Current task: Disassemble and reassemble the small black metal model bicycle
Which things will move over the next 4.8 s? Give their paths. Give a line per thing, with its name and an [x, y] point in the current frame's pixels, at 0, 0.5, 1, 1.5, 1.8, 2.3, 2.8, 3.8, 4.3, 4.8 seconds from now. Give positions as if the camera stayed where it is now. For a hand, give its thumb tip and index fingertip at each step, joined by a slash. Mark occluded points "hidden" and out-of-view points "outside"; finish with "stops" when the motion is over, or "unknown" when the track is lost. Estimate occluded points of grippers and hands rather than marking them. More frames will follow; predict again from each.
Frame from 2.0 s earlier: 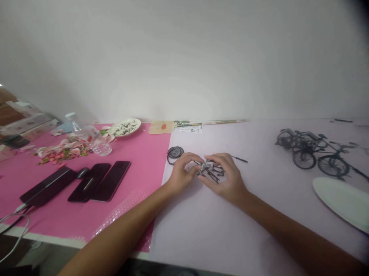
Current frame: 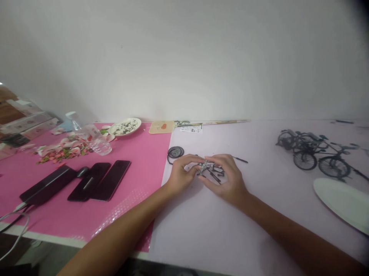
black model bicycle frame: [208, 169] [207, 166] [204, 158] [205, 158] [206, 159] [201, 155] [204, 152] [194, 156] [187, 149] [191, 153]
left hand: [202, 164]/[206, 162] [199, 164]/[201, 161] [194, 155]/[192, 154] [195, 156]/[193, 154] [196, 156]/[191, 151] [191, 153]/[185, 149] [192, 154]/[188, 153] [198, 158]/[197, 161] [191, 150]/[192, 153] [191, 159]/[195, 157]
right hand: [203, 175]/[206, 159] [202, 171]/[212, 148] [209, 161]/[209, 168] [210, 160]/[207, 167] [209, 161]/[207, 168] [210, 161]/[210, 165] [215, 156]/[212, 160] [205, 168]/[203, 162] [194, 181]/[191, 160] [198, 176]/[197, 166]

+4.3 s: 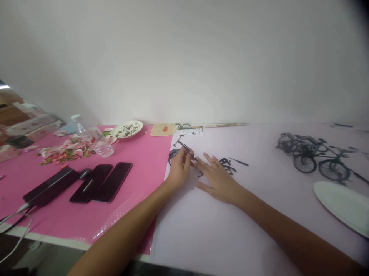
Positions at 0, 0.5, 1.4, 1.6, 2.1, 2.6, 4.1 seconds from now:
black model bicycle frame: [188, 152] [192, 155] [193, 157] [196, 161] [198, 161] [198, 163] [196, 160]
left hand: [192, 153]/[193, 156] [192, 162]/[195, 159] [192, 160]/[198, 160] [195, 162]/[200, 162] [198, 167]/[203, 165] [199, 168]/[203, 166] [198, 165]/[198, 165]
right hand: [195, 184]/[192, 162] [199, 178]/[197, 169] [206, 168]/[209, 170] [209, 165]/[216, 172] [214, 165]/[217, 160] [208, 167]/[209, 164] [203, 175]/[203, 172]

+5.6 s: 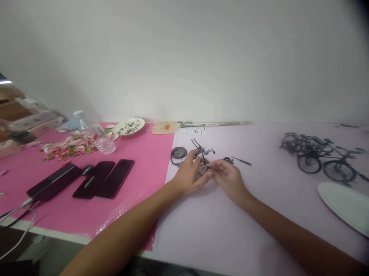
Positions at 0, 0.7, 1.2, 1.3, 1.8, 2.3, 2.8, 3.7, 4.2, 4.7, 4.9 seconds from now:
left hand: [210, 174]/[209, 162] [208, 172]/[208, 163] [206, 171]/[206, 165] [205, 171]/[207, 164] [207, 171]/[208, 164] [207, 172]/[208, 165] [206, 164]/[207, 168] [206, 168]/[209, 171] [203, 173]/[207, 163] [204, 174]/[205, 161] [197, 164]/[199, 158]
right hand: [207, 169]/[210, 167] [209, 168]/[212, 166] [209, 167]/[210, 166] [209, 167]/[210, 166] [209, 167]/[211, 166] [209, 167]/[210, 167] [208, 169]/[207, 166] [208, 169]/[209, 167] [219, 162]/[214, 164] [217, 163]/[212, 167] [216, 163]/[215, 161]

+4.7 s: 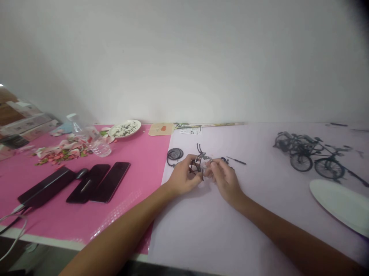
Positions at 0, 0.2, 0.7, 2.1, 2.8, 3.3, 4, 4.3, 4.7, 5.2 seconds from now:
black model bicycle frame: [199, 163] [196, 161] [191, 159] [193, 160] [194, 160] [196, 162] stops
small black bicycle part: hidden hidden hidden [222, 160] [214, 158] [211, 159] [208, 162] stops
left hand: [200, 174]/[201, 161] [193, 165]/[195, 159] [179, 149]/[190, 156] [193, 162]/[195, 154] [197, 162]/[200, 160] [201, 166]/[205, 162] [205, 167]/[205, 168] [207, 169]/[203, 172] stops
right hand: [212, 163]/[207, 167] [211, 163]/[210, 161] [214, 160]/[214, 158] [222, 162]/[223, 166] [215, 158]/[215, 159] [209, 160]/[211, 164] [208, 163]/[209, 167] [208, 164]/[210, 169] [209, 162]/[211, 171] [209, 162]/[208, 167]

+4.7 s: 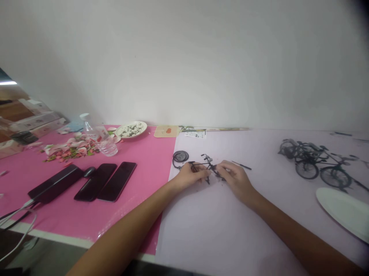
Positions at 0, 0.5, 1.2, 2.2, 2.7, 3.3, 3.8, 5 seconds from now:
left hand: [213, 173]/[207, 176] [214, 174]/[208, 176] [214, 174]/[207, 177] [210, 176]/[203, 178] [211, 176]/[203, 179] [214, 179]/[211, 186] [206, 162]/[213, 182] [216, 173]/[213, 166]
right hand: [216, 166]/[218, 175] [216, 166]/[214, 171] [215, 166]/[213, 171] [215, 167]/[214, 175] [219, 164]/[213, 167] [223, 170]/[212, 170] [223, 165]/[219, 162] [217, 169]/[218, 169]

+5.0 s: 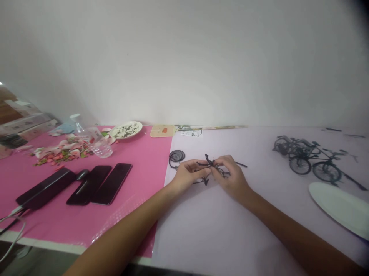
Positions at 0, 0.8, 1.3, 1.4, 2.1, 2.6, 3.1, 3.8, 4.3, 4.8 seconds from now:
black model bicycle frame: [206, 169] [202, 171] [200, 172] [201, 172] [189, 163] [191, 165] [189, 162] [194, 166] [200, 170] [202, 171]
left hand: [211, 171]/[209, 164] [208, 165]/[206, 166] [207, 164]/[205, 165] [207, 164]/[205, 166] [192, 152]/[190, 156] [195, 155]/[193, 158] [191, 150]/[190, 155] [195, 154]/[193, 159] [206, 163]/[203, 165] [208, 165]/[206, 166]
right hand: [213, 167]/[214, 168] [215, 168]/[211, 167] [215, 167]/[209, 167] [215, 168]/[209, 167] [197, 191]/[194, 192] [197, 187]/[195, 192] [199, 186]/[202, 193] [215, 173]/[212, 177] [217, 162]/[213, 166] [216, 161]/[213, 164]

